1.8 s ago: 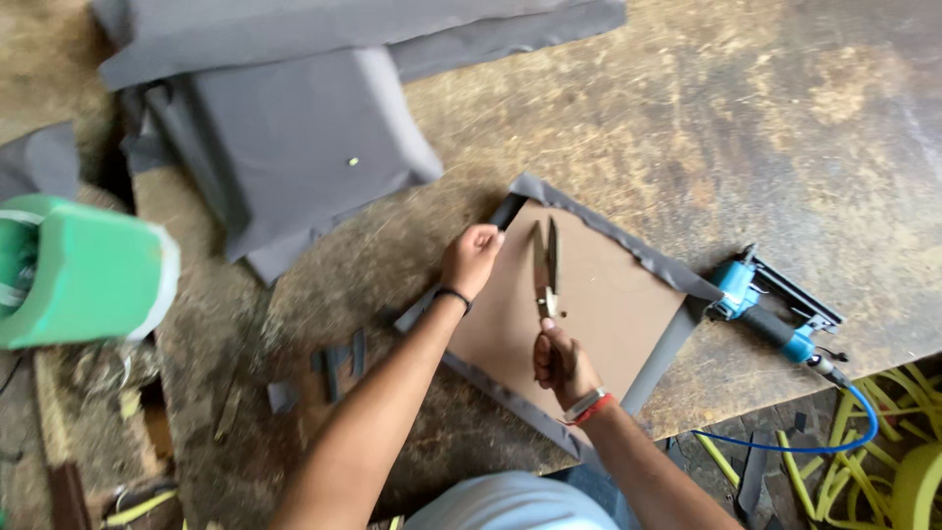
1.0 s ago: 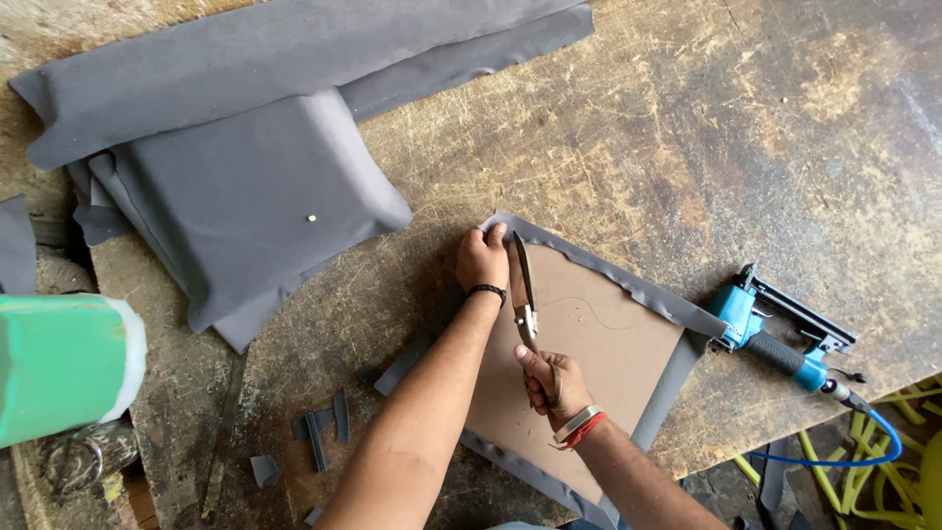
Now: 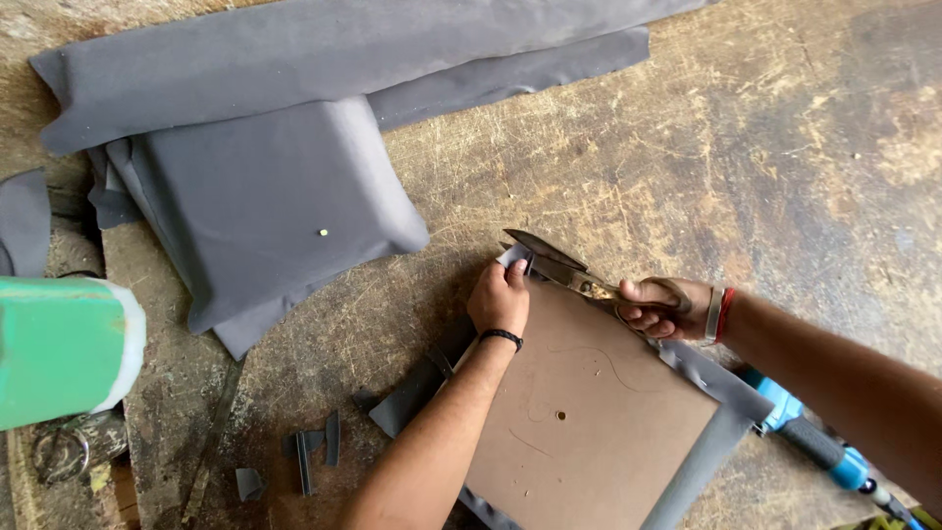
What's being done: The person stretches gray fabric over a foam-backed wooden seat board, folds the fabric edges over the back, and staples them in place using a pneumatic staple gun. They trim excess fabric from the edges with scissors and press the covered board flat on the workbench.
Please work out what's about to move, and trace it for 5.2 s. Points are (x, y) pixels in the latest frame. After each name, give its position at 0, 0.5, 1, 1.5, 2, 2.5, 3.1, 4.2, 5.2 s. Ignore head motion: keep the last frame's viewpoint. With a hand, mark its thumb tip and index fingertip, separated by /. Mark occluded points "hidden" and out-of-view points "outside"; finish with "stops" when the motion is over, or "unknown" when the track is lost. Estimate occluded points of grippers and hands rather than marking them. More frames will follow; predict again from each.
seat board with gray fabric: (567, 412) (566, 413) (555, 427) (538, 409) (534, 423) (536, 427) (534, 422) (514, 448) outside
metal scissors: (592, 286) (555, 274) outside outside outside outside outside outside outside
narrow gray fabric strip: (439, 361) (439, 361) (439, 361) (449, 310) (485, 306) (497, 318) (514, 322) (752, 527) (752, 527)
gray fabric corner scrap: hidden (511, 266) (621, 471) hidden hidden hidden hidden hidden hidden
left hand: (522, 256)/(510, 269) (520, 257)/(510, 261) (619, 490)/(616, 453) outside/(569, 529) (665, 494)/(658, 508) (651, 499)/(649, 508) (629, 502)/(626, 510) outside (541, 395)/(524, 360)
right hand: (619, 277)/(638, 311) (569, 313)/(607, 323) outside outside outside outside outside outside outside

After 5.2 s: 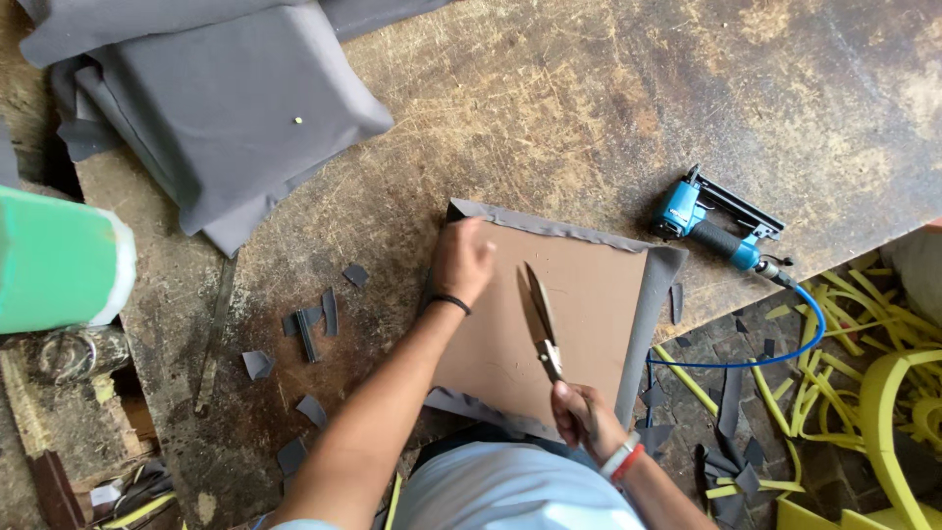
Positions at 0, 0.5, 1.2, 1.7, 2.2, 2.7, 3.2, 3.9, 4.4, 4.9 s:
seat board with gray fabric: (548, 324) (536, 319) (530, 323) (530, 320) (529, 322) (540, 307) (611, 253) (564, 255) (586, 255) (592, 260)
metal scissors: (549, 355) (492, 284) (544, 244) (513, 221) (513, 147) (542, 99) stops
blue pneumatic staple gun: (717, 225) (717, 225) (717, 225) (717, 225) (717, 225) (717, 225) (717, 225) (717, 225) (680, 209) (684, 289)
small dark gray fabric scrap: hidden hidden hidden (471, 194) (357, 153) stops
left hand: (500, 231)/(482, 205) (475, 200)/(473, 212) (483, 199)/(475, 199) (484, 188)/(479, 183) (427, 272)/(421, 287) (446, 274)/(435, 287) (574, 262)/(586, 269) (553, 257)/(514, 219) (566, 262)/(532, 210) (560, 281)/(537, 213)
right hand: (559, 381)/(564, 412) (490, 304)/(507, 335) (554, 278)/(582, 259) (511, 255)/(546, 243) (504, 183)/(531, 204) (546, 288)/(550, 278) (620, 229)/(609, 258) (583, 235)/(567, 258) (656, 241)/(671, 210) (659, 317)/(658, 292)

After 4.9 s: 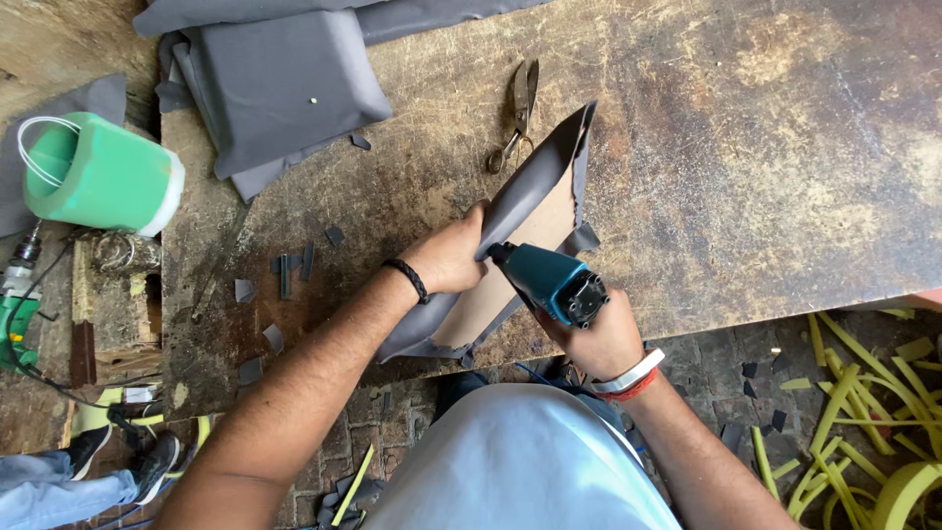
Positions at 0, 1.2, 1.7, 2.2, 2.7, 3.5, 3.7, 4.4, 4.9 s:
seat board with gray fabric: (508, 258) (509, 301) (502, 296) (462, 277) (471, 267) (474, 274) (480, 257) (485, 258) (483, 248)
blue pneumatic staple gun: (552, 287) (674, 243) (674, 243) (674, 243) (630, 216) (591, 178) (594, 211) (572, 203) (582, 139)
left hand: (478, 271)/(476, 209) (597, 160)/(601, 181) (598, 163)/(592, 166) (501, 152)/(494, 150) (500, 167)/(513, 122) (501, 172)/(513, 128) (518, 130)/(504, 82) (508, 182)/(501, 112) (500, 177)/(496, 101)
right hand: (537, 313)/(545, 292) (595, 182)/(602, 192) (590, 175)/(580, 199) (512, 161)/(497, 177) (618, 247)/(645, 221) (575, 213)/(576, 193) (583, 245)/(583, 227) (571, 241)/(577, 228) (576, 179)/(581, 154)

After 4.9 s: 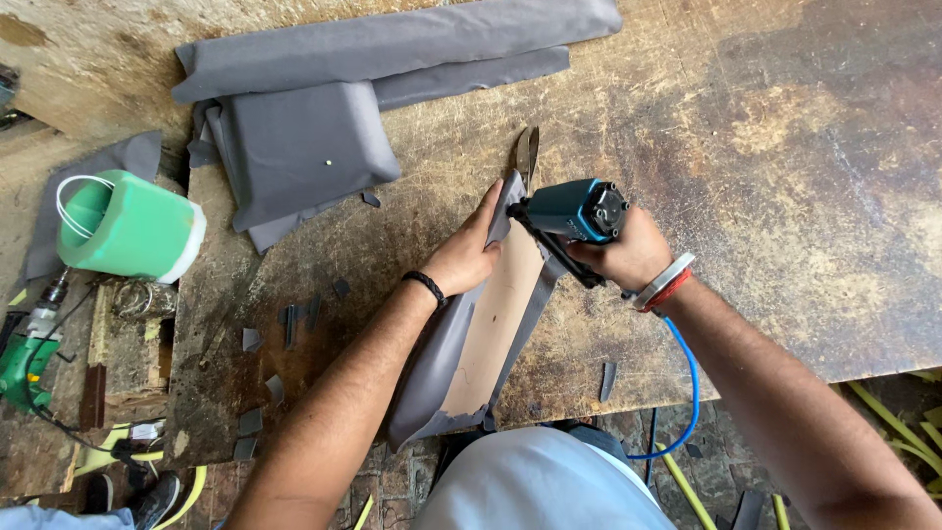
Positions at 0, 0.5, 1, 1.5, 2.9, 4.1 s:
seat board with gray fabric: (480, 317) (478, 320) (485, 322) (506, 246) (470, 229) (493, 225)
blue pneumatic staple gun: (573, 221) (567, 262) (551, 297) (637, 283) (581, 302) (581, 302)
left hand: (499, 245)/(495, 177) (504, 290)/(470, 211) (480, 328)/(468, 235) (485, 250)/(476, 188) (456, 300)/(431, 274) (440, 304)/(428, 271)
right hand: (571, 252)/(576, 227) (575, 293)/(580, 275) (556, 328)/(562, 312) (613, 301)/(626, 259) (445, 279)/(421, 288) (438, 282)/(456, 301)

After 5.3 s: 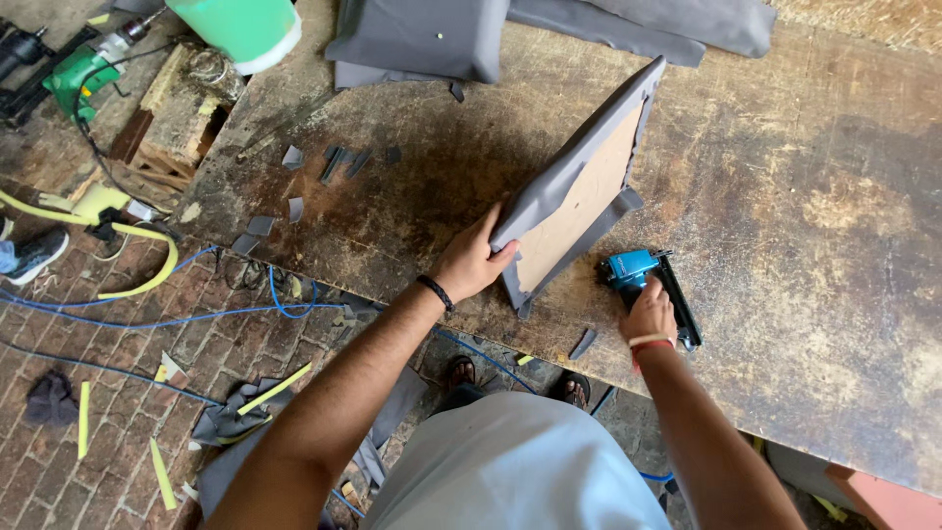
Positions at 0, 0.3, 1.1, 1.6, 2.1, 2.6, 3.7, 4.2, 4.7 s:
seat board with gray fabric: (577, 191) (578, 192) (586, 192) (585, 201) (576, 194) (610, 199) (602, 200) (594, 195) (598, 191)
blue pneumatic staple gun: (648, 289) (630, 294) (566, 285) (593, 263) (614, 231) (660, 294) (660, 294) (634, 259) (637, 232)
left hand: (516, 244)/(505, 194) (514, 252)/(503, 197) (510, 272)/(504, 203) (554, 200)/(560, 158) (542, 218)/(547, 153) (575, 229)/(575, 181) (558, 243)/(570, 179) (549, 229)/(569, 160) (549, 231)/(573, 156)
right hand: (613, 304)/(648, 271) (612, 307)/(620, 282) (560, 313)/(570, 303) (581, 287)/(594, 276) (610, 259)/(624, 256) (615, 242)/(590, 254) (583, 223)/(577, 236) (622, 285)/(653, 260) (611, 250)/(622, 230)

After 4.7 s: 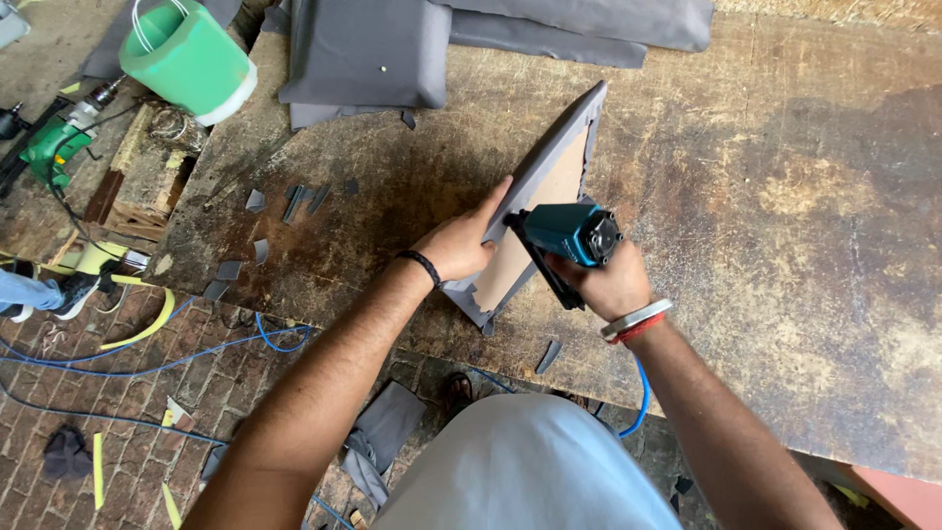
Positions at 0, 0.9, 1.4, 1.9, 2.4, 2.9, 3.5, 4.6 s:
seat board with gray fabric: (536, 203) (530, 211) (549, 206) (503, 225) (494, 240) (521, 256) (492, 246) (505, 255)
blue pneumatic staple gun: (567, 243) (540, 289) (633, 308) (633, 308) (633, 308) (633, 308) (633, 308) (596, 269)
left hand: (493, 248)/(506, 172) (493, 225)/(501, 183) (515, 277)/(513, 208) (382, 255)/(420, 252) (475, 246)/(464, 192) (514, 229)/(514, 201) (473, 223)/(497, 255) (497, 259)/(472, 211)
right hand: (551, 261)/(563, 240) (536, 311)/(556, 311) (607, 265)/(618, 216) (521, 201)/(553, 162) (538, 219)/(537, 240) (518, 204)/(518, 241) (500, 220)/(496, 243) (583, 287)/(589, 259)

